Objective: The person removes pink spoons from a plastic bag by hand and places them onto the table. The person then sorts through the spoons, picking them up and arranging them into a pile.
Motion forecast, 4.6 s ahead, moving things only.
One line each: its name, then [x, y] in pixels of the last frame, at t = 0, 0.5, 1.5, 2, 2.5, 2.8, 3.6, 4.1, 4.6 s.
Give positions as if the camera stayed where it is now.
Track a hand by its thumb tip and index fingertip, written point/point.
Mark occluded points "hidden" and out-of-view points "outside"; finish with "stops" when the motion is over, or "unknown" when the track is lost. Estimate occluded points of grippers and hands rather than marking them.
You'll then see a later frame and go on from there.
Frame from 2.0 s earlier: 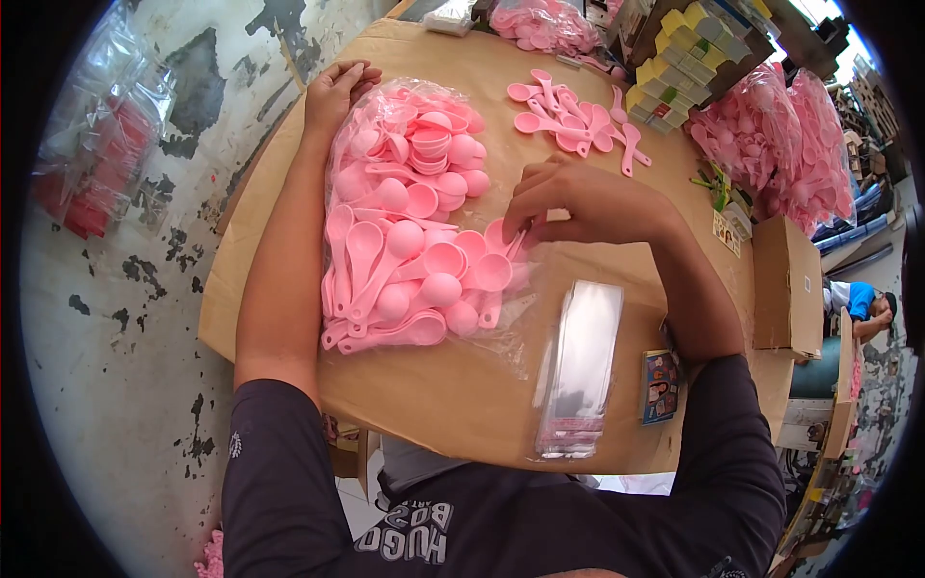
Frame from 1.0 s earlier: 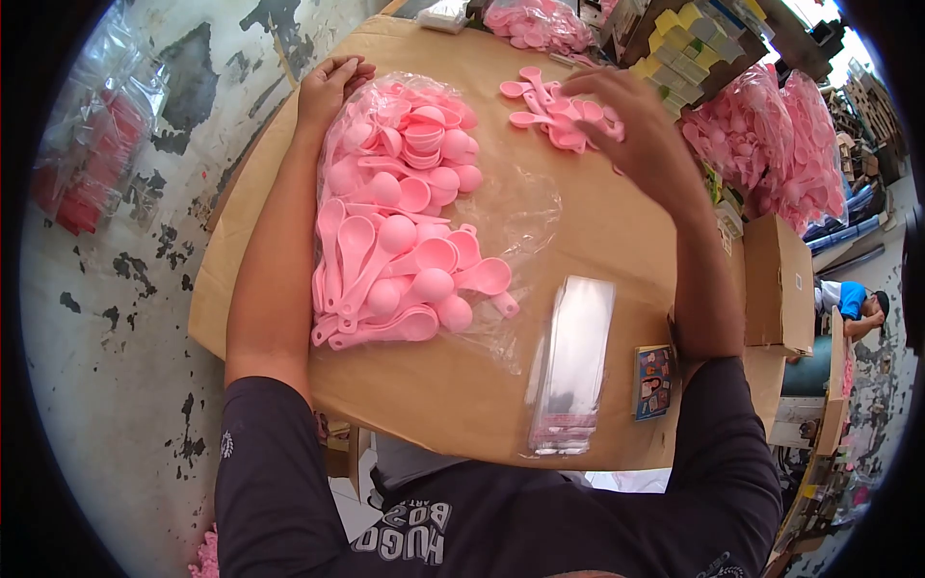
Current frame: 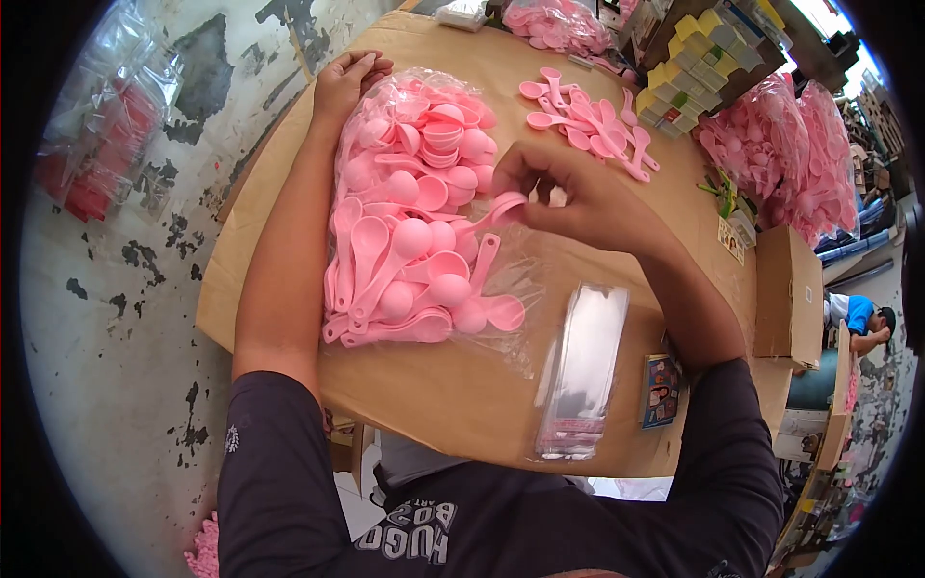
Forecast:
pink spoon: [494, 211] [578, 121] [554, 165] stops
pink spoon: hidden hidden [503, 236] [602, 100] hidden hidden hidden hidden hidden
pink spoon: hidden hidden hidden hidden hidden hidden [488, 270] [564, 141] hidden
right hand: [515, 215]/[503, 192] [582, 118]/[578, 84] [513, 243]/[489, 217] [583, 114]/[577, 72] [497, 267]/[487, 235] [506, 265]/[508, 243] [493, 277]/[475, 242] [583, 147]/[588, 121] [458, 309]/[428, 252]

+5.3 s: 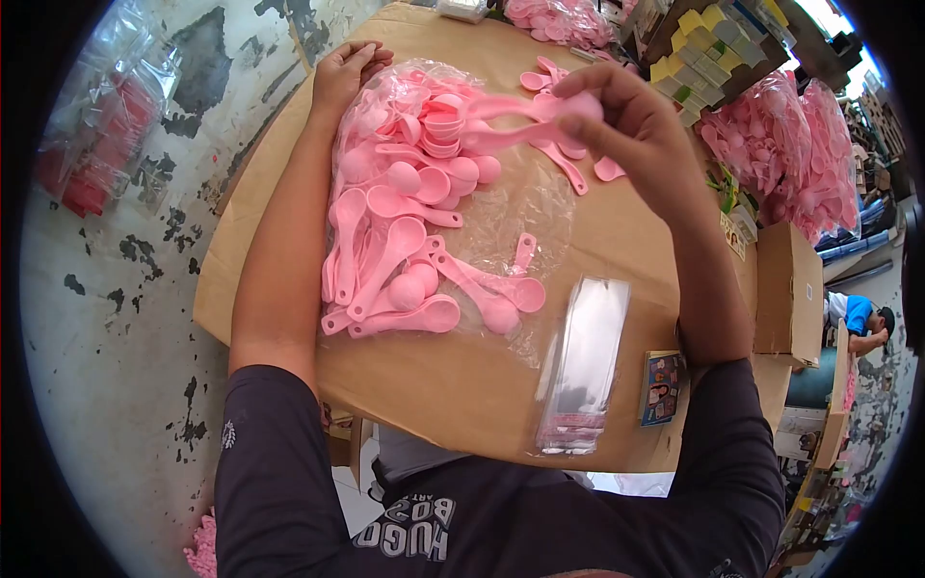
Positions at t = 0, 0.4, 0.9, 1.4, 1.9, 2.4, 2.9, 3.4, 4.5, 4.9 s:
bunch of pink spoons: [535, 118] [579, 106] [579, 106] hidden hidden hidden hidden hidden hidden hidden
bunch of pink spoons: [499, 286] [499, 286] [499, 286] [489, 275] [550, 157] hidden hidden hidden hidden hidden
pink spoon: hidden hidden hidden hidden [523, 239] [523, 239] [493, 227] [496, 218] [670, 83] hidden
right hand: [566, 119]/[557, 101] [575, 109]/[580, 73] [479, 260]/[467, 237] [483, 286]/[487, 246] [526, 170]/[527, 160] [513, 196]/[511, 157] [485, 234]/[455, 197] [492, 227]/[478, 202] [665, 47]/[660, 44] [534, 176]/[531, 151]

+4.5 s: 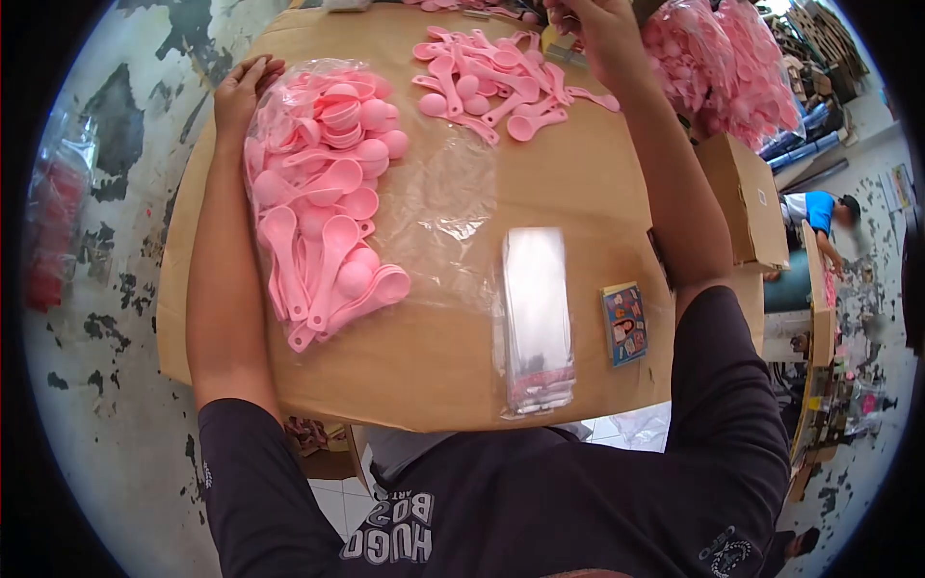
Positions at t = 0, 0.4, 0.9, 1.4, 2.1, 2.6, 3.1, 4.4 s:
bunch of pink spoons: hidden hidden [384, 167] [421, 190] [406, 191] [438, 143] hidden [439, 81]
small printed card: hidden [661, 330] [633, 331] [658, 346] [640, 350] [648, 364] [637, 356] [617, 354]
right hand: outside [431, 141]/[424, 117] [383, 189]/[369, 156] [442, 188]/[445, 173] [404, 193]/[403, 167] [439, 147]/[437, 141] [415, 137]/[416, 112] [378, 189]/[372, 154]

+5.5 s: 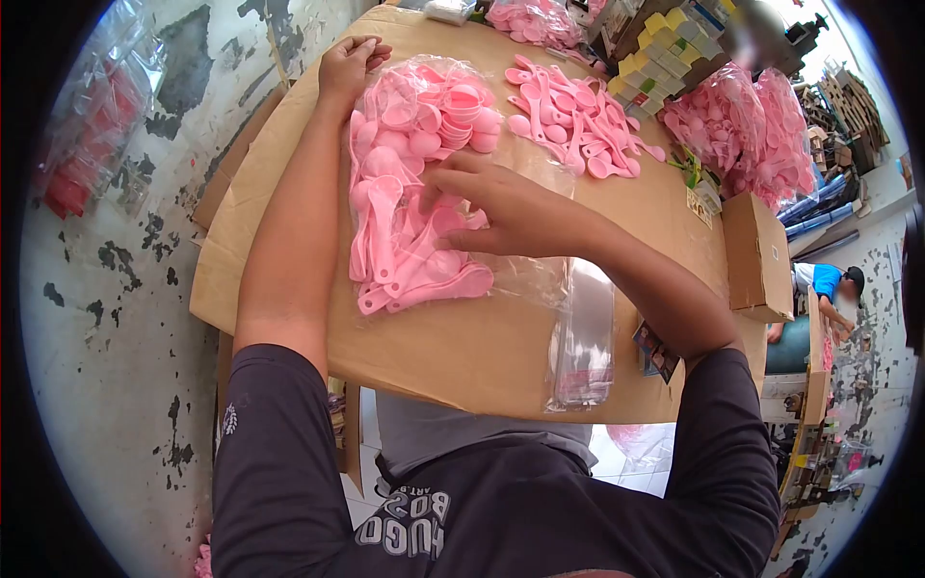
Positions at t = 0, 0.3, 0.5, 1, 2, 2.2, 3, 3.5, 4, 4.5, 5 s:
pink spoon: [441, 195] [456, 195] [505, 178] [607, 74] hidden hidden hidden hidden hidden hidden hidden
pink spoon: hidden [470, 234] [491, 223] [487, 228] [562, 150] [594, 103] hidden hidden hidden hidden hidden
pink spoon: hidden hidden hidden hidden [520, 157] [494, 159] [582, 119] hidden hidden hidden hidden
pink spoon: hidden hidden hidden hidden hidden hidden hidden hidden hidden [447, 201] [513, 145]
small printed card: [658, 351] [666, 357] [679, 361] [686, 356] [663, 350] stops
right hand: [450, 233]/[430, 197] [486, 235]/[476, 212] [537, 211]/[531, 196] [611, 115]/[614, 95] [557, 155]/[558, 147] [589, 117]/[588, 115] [573, 119]/[568, 95] [541, 139]/[539, 102] [534, 119]/[530, 103] [437, 207]/[450, 198] [544, 153]/[547, 139]

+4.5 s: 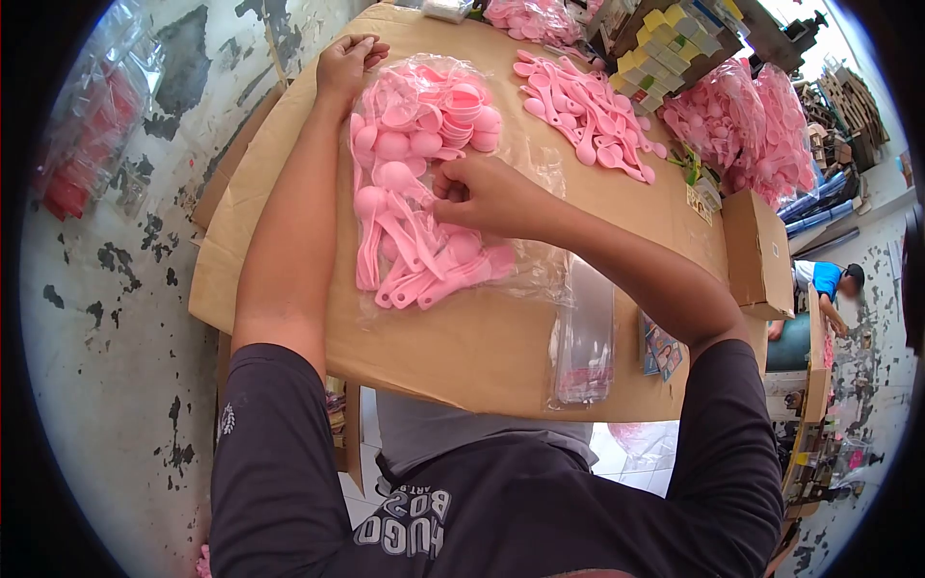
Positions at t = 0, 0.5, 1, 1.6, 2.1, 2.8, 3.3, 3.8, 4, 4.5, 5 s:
pink spoon: [445, 199] [511, 142] [576, 96] hidden hidden hidden hidden hidden hidden hidden hidden
bunch of pink spoons: hidden [465, 220] [465, 220] [444, 219] [478, 219] [586, 87] hidden hidden hidden hidden hidden
stack of pink spoons: hidden [473, 281] [473, 281] [473, 281] [473, 281] [473, 281] [473, 281] [467, 283] [471, 286] [488, 239] [495, 250]
right hand: [436, 205]/[449, 196] [543, 150]/[546, 136] [587, 110]/[593, 91] [481, 233]/[478, 209] [499, 226]/[484, 199] [581, 87]/[575, 80] [476, 229]/[464, 220] [483, 284]/[466, 265] [489, 289]/[462, 259] [511, 247]/[505, 205] [531, 236]/[533, 216]

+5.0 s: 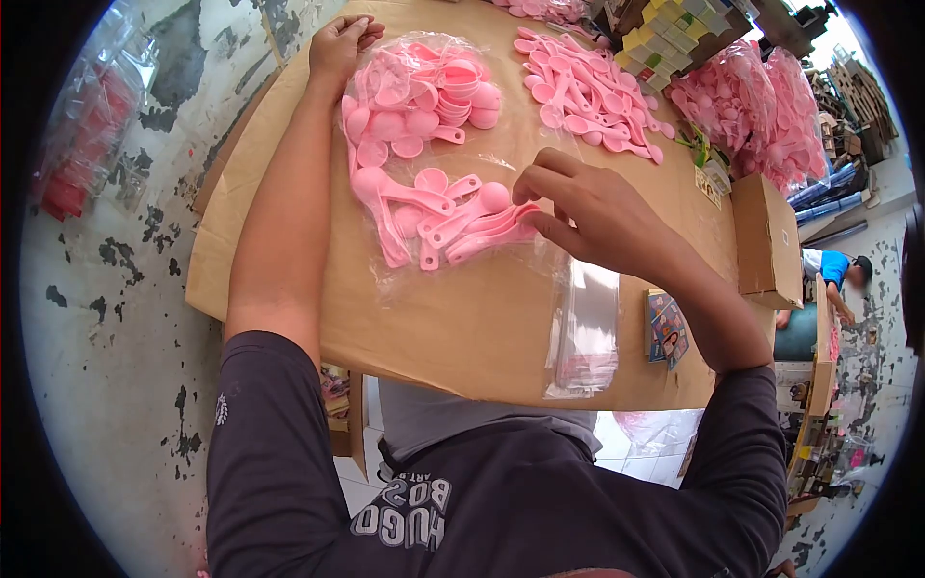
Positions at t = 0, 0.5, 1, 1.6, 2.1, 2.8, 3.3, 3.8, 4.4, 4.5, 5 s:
stack of pink spoons: [494, 231] [493, 233] [497, 233] [503, 235] [510, 242] [493, 250] [492, 250] [583, 95] hidden hidden hidden
bunch of pink spoons: hidden hidden hidden hidden hidden hidden hidden [514, 172] [498, 176] [493, 176] [534, 187]
right hand: [531, 216]/[533, 195] [536, 224]/[526, 202] [541, 235]/[534, 217] [530, 237]/[527, 206] [548, 242]/[532, 215] [524, 254]/[489, 210] [532, 251]/[510, 215] [585, 116]/[595, 111] [491, 155]/[532, 117] [472, 174]/[521, 118] [518, 169]/[520, 109]

